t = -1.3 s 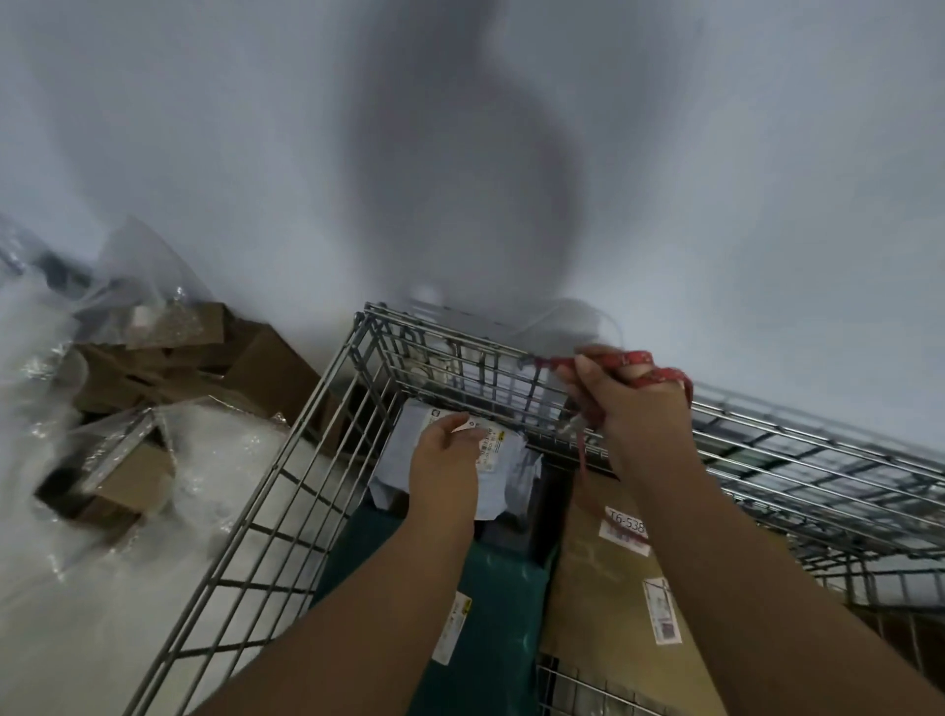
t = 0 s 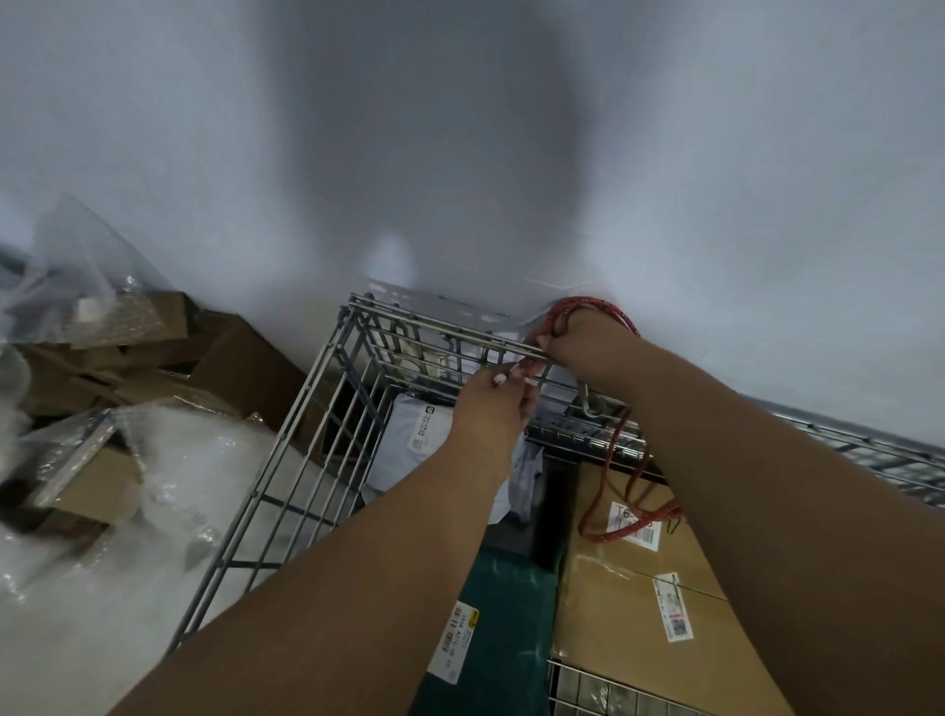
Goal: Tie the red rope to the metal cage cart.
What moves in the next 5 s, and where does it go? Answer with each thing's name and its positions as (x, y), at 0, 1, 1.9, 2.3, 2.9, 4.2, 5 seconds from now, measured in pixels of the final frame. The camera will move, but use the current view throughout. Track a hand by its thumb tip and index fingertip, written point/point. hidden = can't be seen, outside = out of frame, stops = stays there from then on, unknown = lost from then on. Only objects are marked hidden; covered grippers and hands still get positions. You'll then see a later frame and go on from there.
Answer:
red patterned rope: (614, 431) (535, 476) (512, 622) outside outside outside outside
left hand: (515, 371)/(526, 371) (467, 573)/(479, 602) outside outside outside outside outside
right hand: (538, 338)/(542, 365) (471, 543)/(473, 554) outside outside outside outside outside

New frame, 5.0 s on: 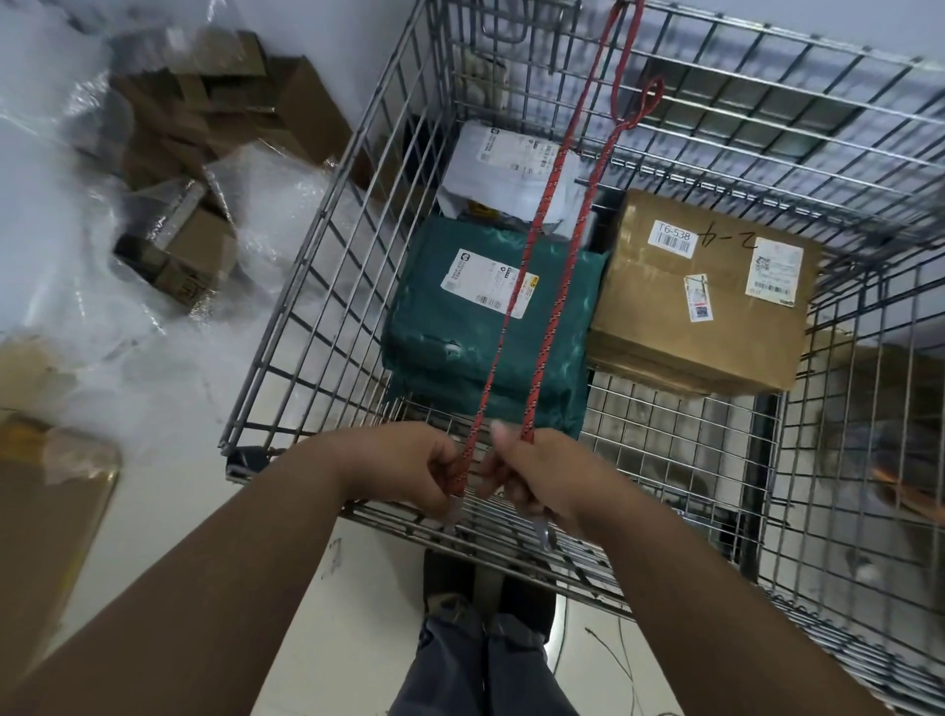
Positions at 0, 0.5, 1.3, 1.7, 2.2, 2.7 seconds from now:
red patterned rope: (570, 266) (604, 269) (583, 266) (574, 263) stops
left hand: (457, 520)/(460, 498) (455, 524)/(461, 499) (466, 527)/(473, 503) (487, 510)/(493, 499) (488, 518)/(484, 518) (490, 510)/(492, 502)
right hand: (484, 429)/(477, 484) (495, 484)/(504, 507) (498, 517)/(502, 489) (503, 510)/(501, 485) (498, 522)/(493, 519) (490, 491)/(492, 483)

